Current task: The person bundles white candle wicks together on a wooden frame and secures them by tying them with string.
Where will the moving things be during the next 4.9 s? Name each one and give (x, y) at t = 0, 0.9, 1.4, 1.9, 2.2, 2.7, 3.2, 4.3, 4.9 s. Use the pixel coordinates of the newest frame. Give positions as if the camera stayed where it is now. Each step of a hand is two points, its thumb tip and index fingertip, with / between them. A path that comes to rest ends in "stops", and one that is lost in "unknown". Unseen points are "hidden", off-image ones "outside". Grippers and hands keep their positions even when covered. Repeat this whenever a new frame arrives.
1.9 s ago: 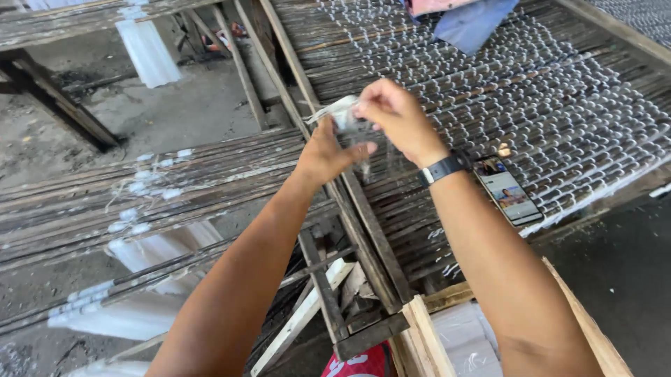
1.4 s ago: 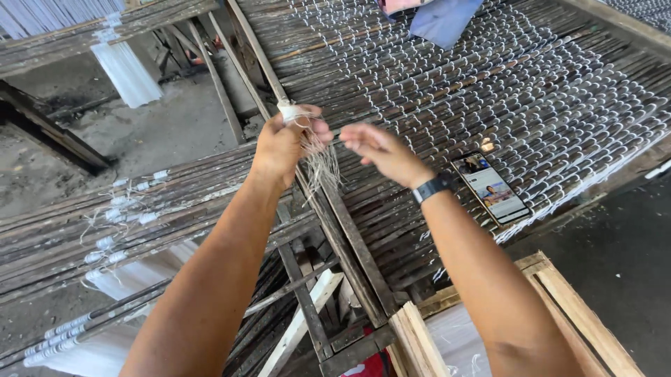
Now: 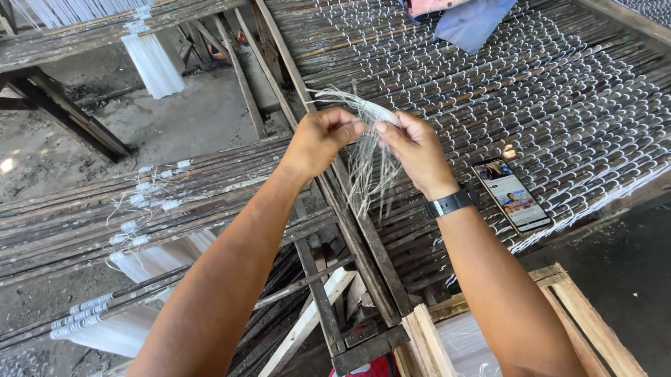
bunch of white strings: (369, 136) (364, 146) (383, 143) (358, 135) (364, 132) (356, 134) (355, 134) (365, 135) (230, 103)
left hand: (364, 128)/(364, 126) (348, 126)/(352, 141) (274, 98)/(291, 122) (360, 133)/(356, 135) (373, 148)/(369, 153) (350, 135)/(353, 151) (290, 84)/(304, 109) (351, 144)/(358, 159) (225, 93)/(231, 117)
right hand: (378, 126)/(377, 128) (379, 122)/(377, 127) (393, 127)/(389, 131) (368, 121)/(366, 127) (371, 119)/(368, 124) (354, 144)/(355, 152) (380, 157)/(372, 157) (383, 148)/(384, 157) (408, 116)/(398, 122)

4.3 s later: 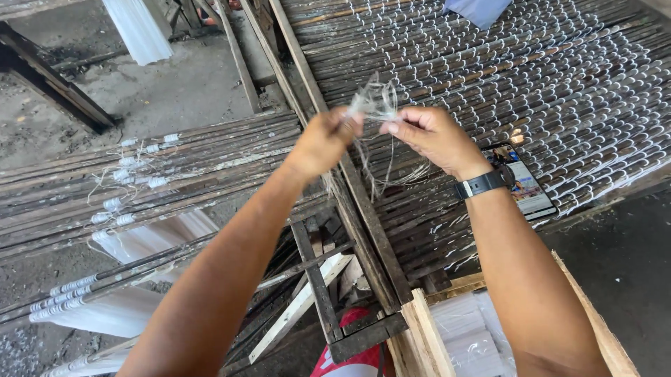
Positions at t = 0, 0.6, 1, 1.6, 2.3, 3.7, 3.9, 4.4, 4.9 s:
bunch of white strings: (374, 113) (221, 70) (368, 98) (380, 144) stops
single piece of string: hidden hidden hidden hidden (403, 122) (478, 127) (450, 156) outside (563, 181)
left hand: (357, 123)/(363, 139) (217, 58)/(224, 86) (369, 82)/(357, 103) (372, 117)/(365, 76) (166, 368)/(180, 307) (390, 202)/(393, 188) (389, 178)/(395, 162) (386, 192)/(399, 190) (383, 215)/(394, 147)
right hand: (391, 128)/(392, 138) (418, 94)/(406, 100) (398, 125)/(397, 111) (417, 125)/(415, 112) (396, 95)/(398, 93) (525, 58)/(524, 54) (452, 84)/(451, 76) outside (622, 178)/(627, 168)

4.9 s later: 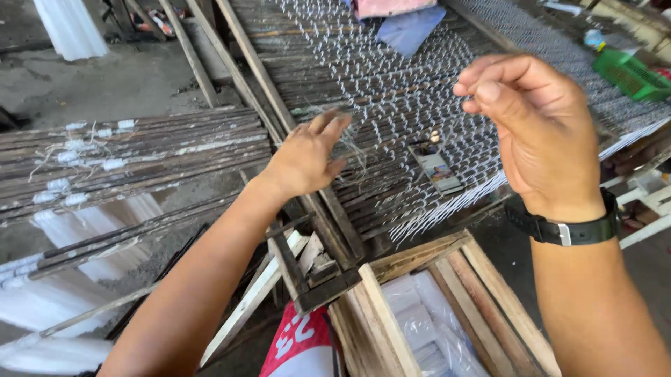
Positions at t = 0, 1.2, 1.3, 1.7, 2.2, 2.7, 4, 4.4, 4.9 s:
single piece of string: (453, 99) outside (246, 351) outside outside outside outside outside (20, 356)
small bundle of white candles: (52, 356) (52, 356) (52, 356) (52, 356) (52, 356) (45, 362) (88, 349) (138, 328) (96, 341)
left hand: (344, 170)/(351, 118) outside outside outside outside outside outside outside (4, 361)/(15, 357)

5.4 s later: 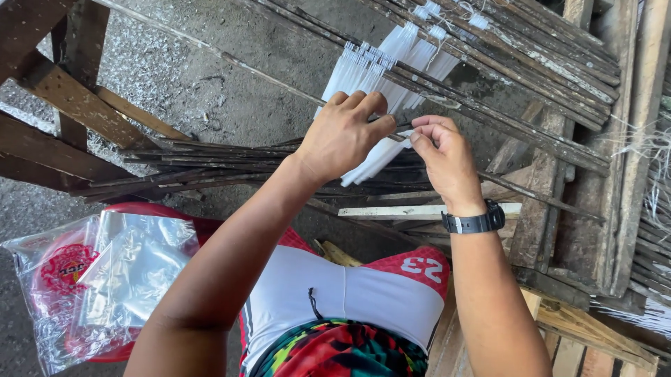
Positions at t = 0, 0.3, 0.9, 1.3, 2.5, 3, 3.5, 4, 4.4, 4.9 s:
single piece of string: (402, 133) (338, 198) (359, 224) (392, 220) (485, 117) (450, 135) (458, 135) (438, 134) (450, 128) (455, 121)
small bundle of white candles: (375, 160) (399, 146) (377, 153) (393, 166) (411, 175) stops
left hand: (388, 124)/(387, 127) (407, 129)/(398, 132) (380, 166)/(363, 141) (387, 168)/(382, 149) (481, 119)/(475, 113) (464, 98)/(454, 101) (351, 145)/(336, 142) (442, 106)/(448, 88) (472, 106)/(484, 84) (438, 126)/(438, 127)
right hand: (414, 135)/(411, 140) (415, 135)/(410, 136) (418, 146)/(416, 134) (427, 132)/(423, 133) (485, 130)/(480, 111) (475, 114)/(468, 109) (485, 120)/(477, 116) (447, 124)/(445, 119) (442, 122)/(443, 116) (479, 109)/(472, 110)

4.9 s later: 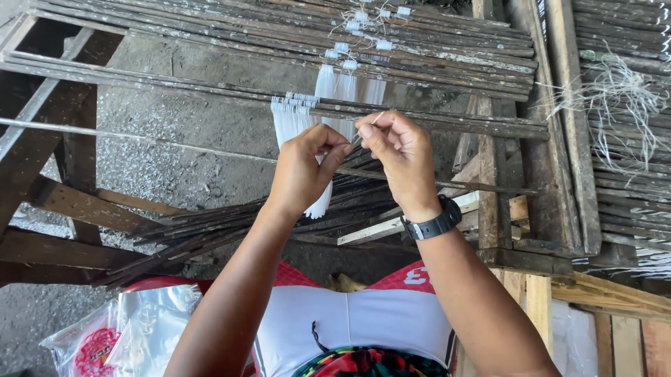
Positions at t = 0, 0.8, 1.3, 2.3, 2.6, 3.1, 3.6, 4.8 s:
single piece of string: (354, 140) (370, 132) (376, 136) (394, 137) (389, 164) (340, 214) (358, 202) (371, 191)
left hand: (346, 148)/(346, 148) (360, 141)/(359, 139) (369, 143)/(370, 144) (392, 138)/(390, 137) (376, 170)/(379, 171) (347, 251)/(353, 250) (355, 194)/(357, 194) (364, 187)/(367, 187)
right hand: (363, 126)/(362, 128) (378, 123)/(381, 128) (382, 123)/(383, 128) (401, 128)/(403, 135) (404, 167)/(396, 167) (350, 231)/(340, 234) (364, 208)/(361, 208) (382, 190)/(378, 195)

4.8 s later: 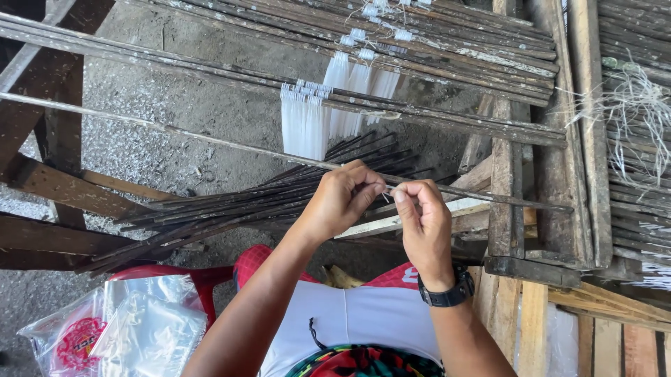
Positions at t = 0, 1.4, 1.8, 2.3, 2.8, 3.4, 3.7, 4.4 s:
single piece of string: (389, 191) (381, 181) (385, 179) stops
left hand: (382, 186)/(384, 186) (375, 175)/(376, 182) stops
right hand: (401, 190)/(395, 195) (386, 182)/(387, 186) (392, 180)/(392, 182) (401, 183)/(395, 178) (386, 187)/(401, 177) (387, 187)/(392, 178) (387, 186)/(392, 173) (397, 183)/(392, 171)

